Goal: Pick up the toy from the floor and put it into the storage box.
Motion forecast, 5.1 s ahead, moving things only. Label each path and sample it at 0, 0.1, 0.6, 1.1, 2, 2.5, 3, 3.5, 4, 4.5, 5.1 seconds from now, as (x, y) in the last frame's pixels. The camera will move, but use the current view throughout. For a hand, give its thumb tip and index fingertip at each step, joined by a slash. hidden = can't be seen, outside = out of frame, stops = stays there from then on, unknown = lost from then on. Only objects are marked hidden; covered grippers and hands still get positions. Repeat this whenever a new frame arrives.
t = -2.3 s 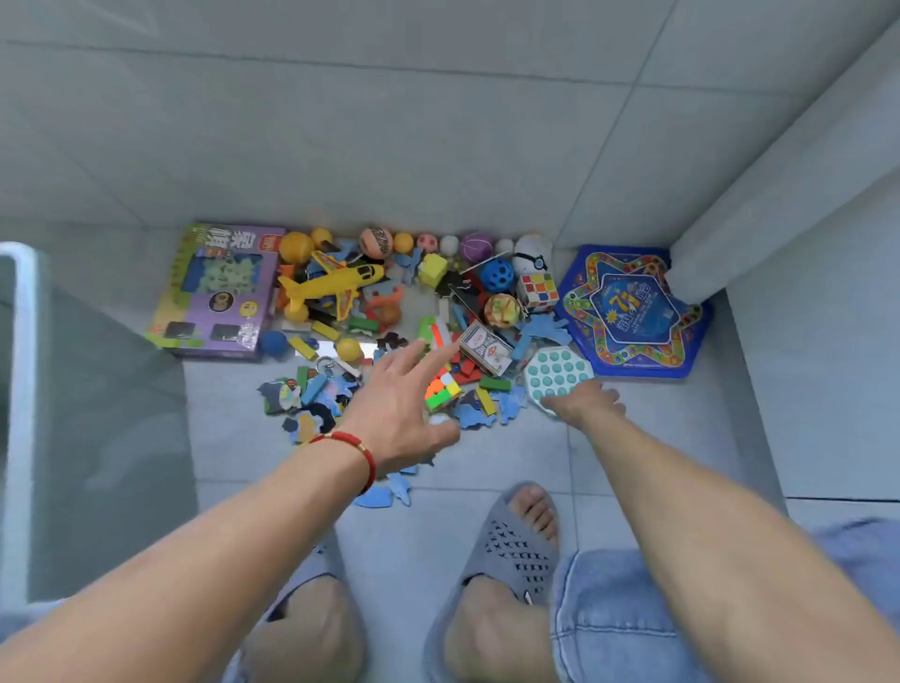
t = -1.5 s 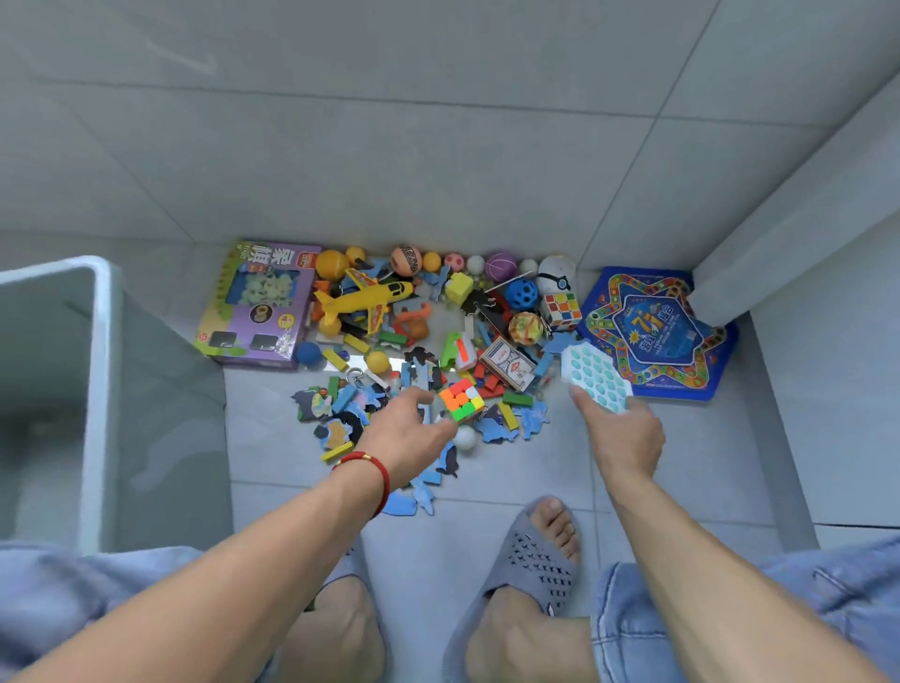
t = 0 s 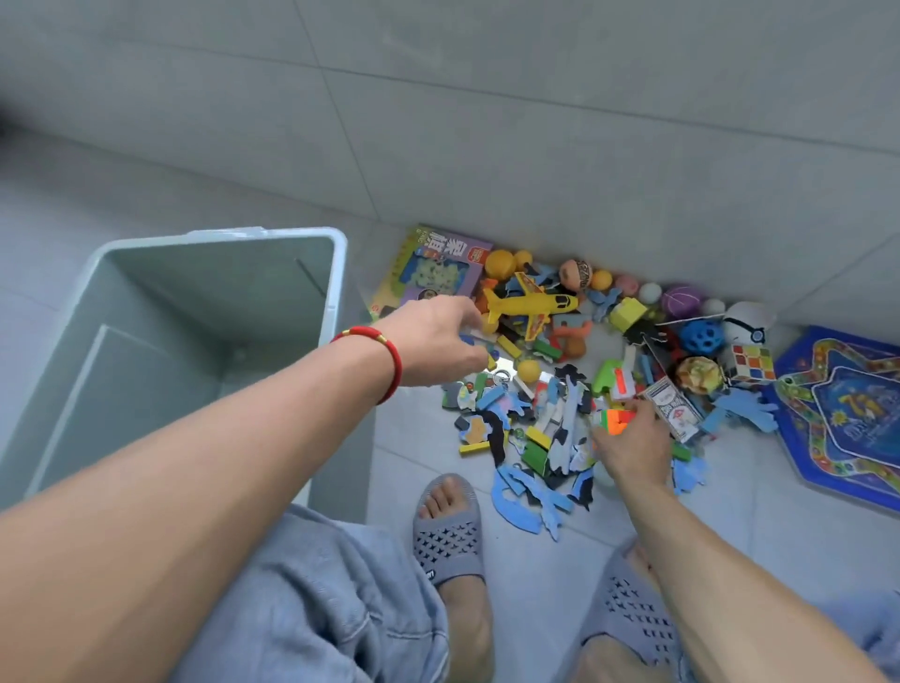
bright stickerless puzzle cube: (616, 420) (589, 401) (230, 348) (257, 348) (297, 347) stops
yellow toy airplane: (532, 304) (532, 304) (532, 304) (532, 304) (531, 305) (535, 294) (246, 326) (221, 394) hidden hidden hidden
multicoloured patterned ball: (697, 376) (697, 376) (697, 376) (697, 376) (697, 376) (697, 376) (697, 376) (697, 376) (697, 376) (687, 371) (625, 330)
left hand: (486, 346)/(486, 313) (491, 344)/(485, 291) (237, 343)/(184, 323) (453, 311)/(453, 286) (473, 299)/(481, 255) (464, 289)/(457, 253) (245, 378)/(221, 349) (233, 419)/(218, 400) (655, 300)/(657, 289) (642, 347)/(635, 312) (670, 344)/(634, 323)
right hand: (593, 428)/(627, 411) (582, 399)/(605, 394) (477, 379)/(472, 368) (611, 436)/(603, 435) (535, 326)/(560, 328) (547, 303)/(547, 316) (280, 307)/(286, 321) (584, 445)/(571, 446) (701, 442)/(694, 440) (705, 389)/(694, 351) (623, 347)/(626, 333)

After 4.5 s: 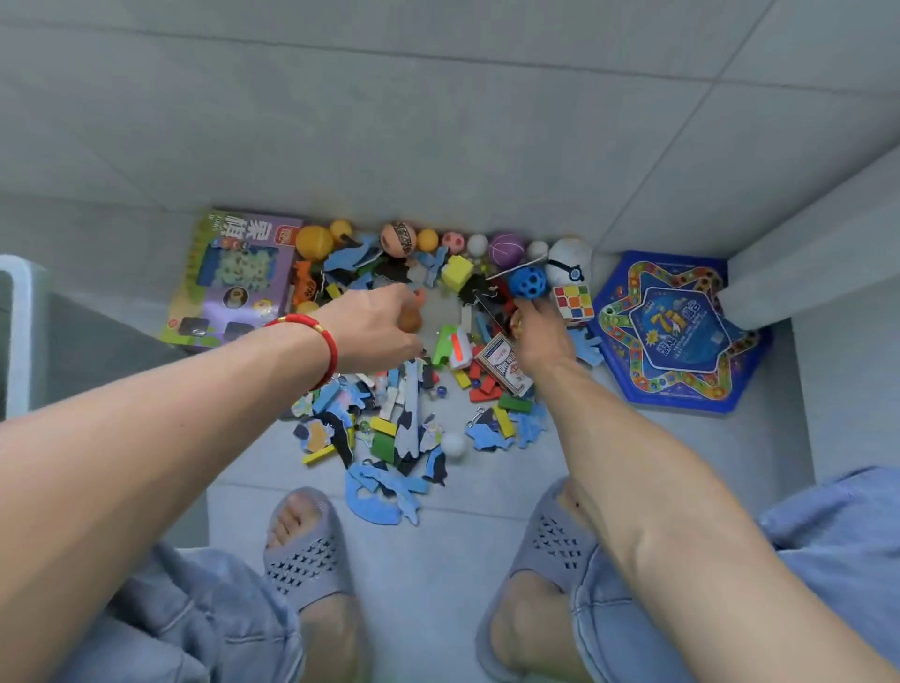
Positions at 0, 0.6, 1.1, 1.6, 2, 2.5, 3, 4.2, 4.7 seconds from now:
multicoloured patterned ball: (519, 323) (410, 313) (366, 342) (324, 292) outside outside hidden hidden hidden
playing card box: (505, 365) (505, 365) (498, 357) (461, 336) (67, 461) outside hidden hidden hidden
white-edged Rubik's cube: (571, 301) (571, 301) (571, 301) (571, 301) (571, 301) (571, 301) (571, 301) (485, 264) (357, 274)
left hand: (419, 335)/(417, 291) (449, 324)/(424, 300) (396, 342)/(389, 327) (353, 310)/(347, 278) outside outside (346, 301)/(361, 270) (506, 267)/(489, 215) (385, 273)/(352, 215)
right hand: (533, 339)/(520, 302) (404, 336)/(416, 315) (490, 382)/(524, 351) (450, 318)/(457, 340) (42, 394)/(116, 431) (10, 410)/(37, 424) (602, 314)/(623, 318) (511, 236)/(497, 265) (556, 281)/(570, 274)

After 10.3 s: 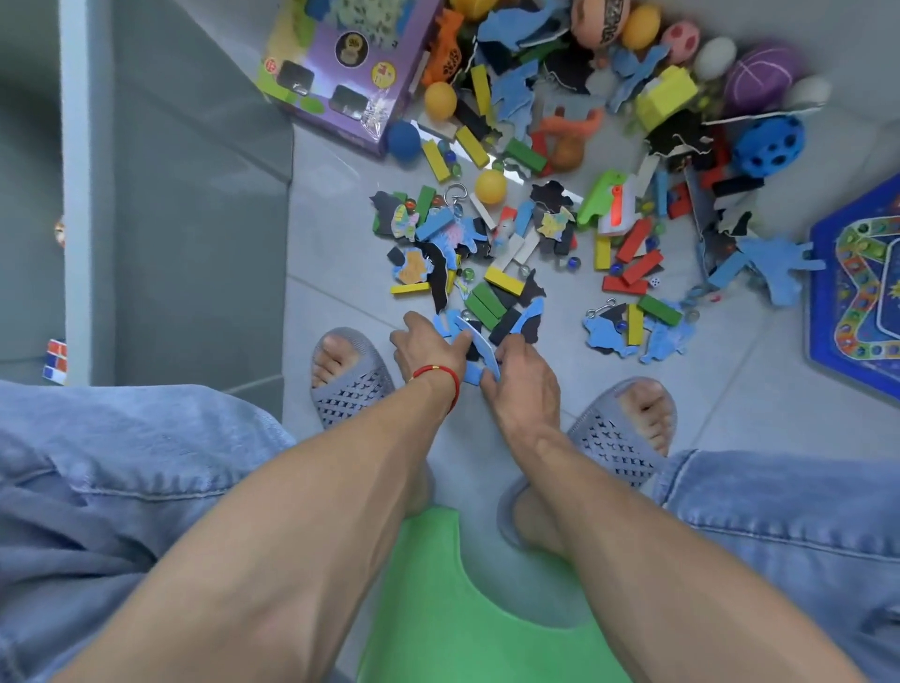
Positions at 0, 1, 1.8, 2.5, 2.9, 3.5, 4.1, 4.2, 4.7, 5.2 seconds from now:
curved blue puzzle piece: (457, 342) (457, 329) (462, 376) (332, 325) hidden hidden hidden hidden hidden hidden
bunch of blue and black puzzle pieces: (517, 324) (532, 305) (510, 313) (456, 245) outside hidden hidden hidden hidden hidden
left hand: (469, 332)/(429, 331) (459, 340)/(437, 323) (445, 341)/(430, 330) (320, 314)/(300, 311) outside (413, 333)/(410, 336) (513, 355)/(509, 343) (513, 355)/(509, 342) (511, 366)/(509, 351) (521, 321)/(541, 329)
right hand: (488, 370)/(503, 357) (511, 316)/(550, 320) (507, 330)/(510, 324) (433, 250)/(432, 268) outside (570, 308)/(570, 320) (592, 337)/(668, 299) (586, 339)/(656, 302) (642, 340)/(634, 315) (521, 338)/(524, 326)

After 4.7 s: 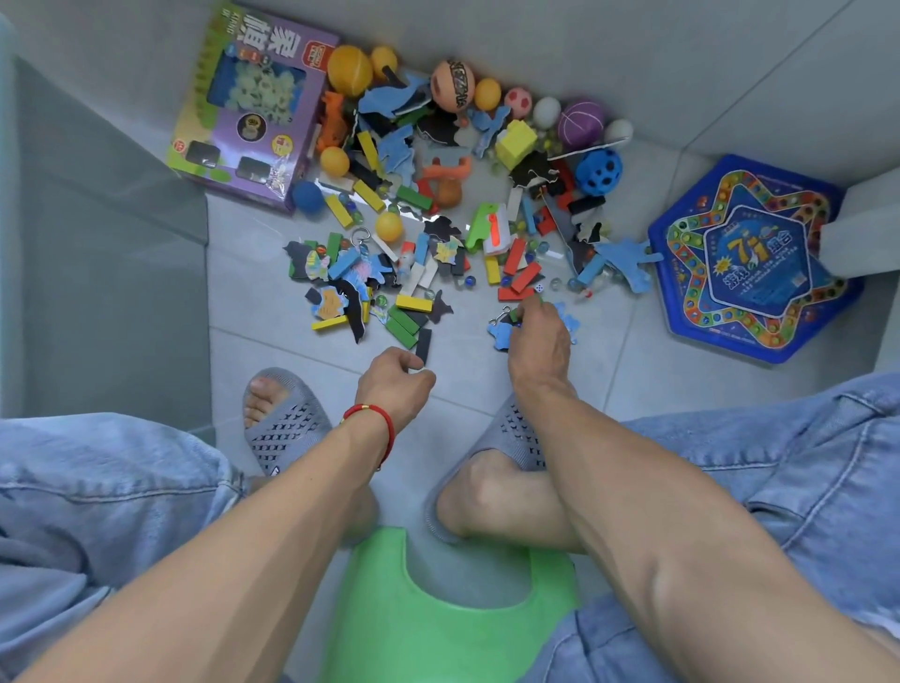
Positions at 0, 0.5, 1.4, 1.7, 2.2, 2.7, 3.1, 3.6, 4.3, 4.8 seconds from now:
dark blue marble: hidden hidden (432, 363) (451, 361) hidden hidden hidden hidden hidden hidden
blue animal-shaped puzzle piece: (627, 260) (627, 260) (614, 243) (620, 254) (462, 362) (475, 330) (471, 340) (449, 352) hidden hidden
small metal ring puzzle: hidden hidden hidden hidden hidden (636, 275) (623, 271) (609, 280) hidden hidden
left hand: (422, 374)/(421, 363) (424, 333)/(440, 336) (439, 327)/(454, 345) (457, 323)/(479, 339) (470, 333)/(481, 343) (483, 303)/(490, 313) (480, 311)/(488, 321) (448, 322)/(471, 327) outside (329, 348)/(325, 352)
right hand: (537, 338)/(528, 318) (422, 345)/(425, 336) (619, 253)/(618, 240) (603, 236)/(622, 242) (593, 303)/(584, 307) (635, 286)/(663, 275) (621, 274)/(635, 266) (600, 269)/(596, 267) outside (564, 311)/(557, 324)

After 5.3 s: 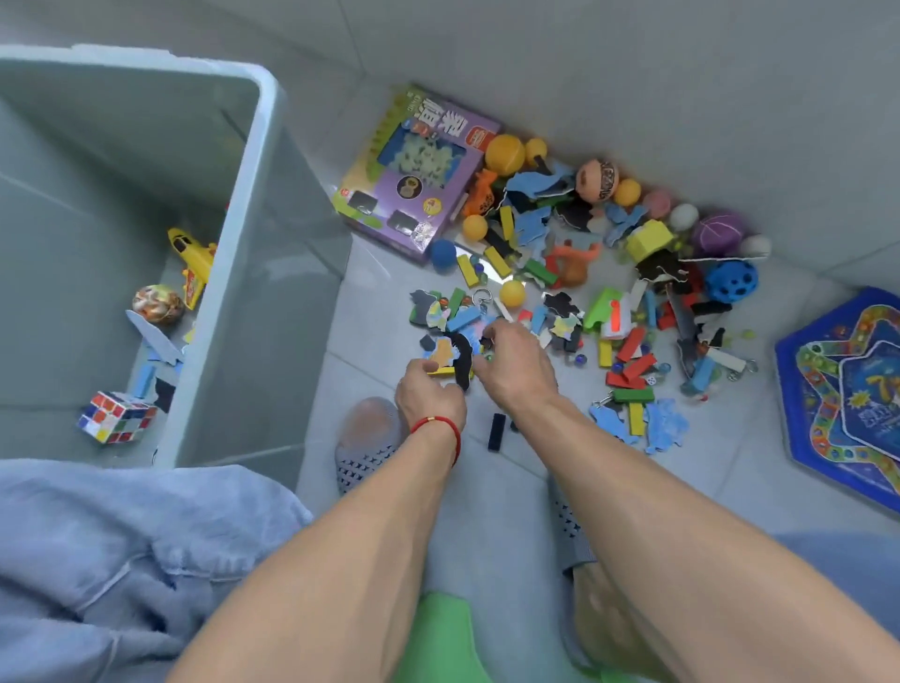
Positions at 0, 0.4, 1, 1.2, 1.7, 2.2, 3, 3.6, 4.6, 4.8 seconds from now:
bunch of orange and dark puzzle pieces: (446, 352) (442, 329) (444, 329) (434, 326) (390, 333) (419, 307) (411, 301) outside hidden hidden
bunch of blue, pink and black puzzle pieces: (475, 338) (461, 335) (491, 331) (518, 345) (467, 317) (467, 325) (500, 320) (124, 231) hidden hidden
left hand: (446, 385)/(436, 364) (450, 352)/(449, 301) (451, 339)/(456, 311) (438, 329)/(442, 312) (399, 340)/(399, 335) (442, 298)/(408, 304) (431, 306)/(412, 306) outside (441, 389)/(440, 349) (434, 369)/(430, 341)
right hand: (481, 357)/(488, 335) (459, 349)/(470, 303) (497, 321)/(499, 314) (518, 327)/(514, 327) (469, 324)/(466, 293) (473, 327)/(479, 312) (517, 290)/(521, 292) (86, 178)/(86, 199) (467, 351)/(450, 333) (447, 344)/(446, 336)

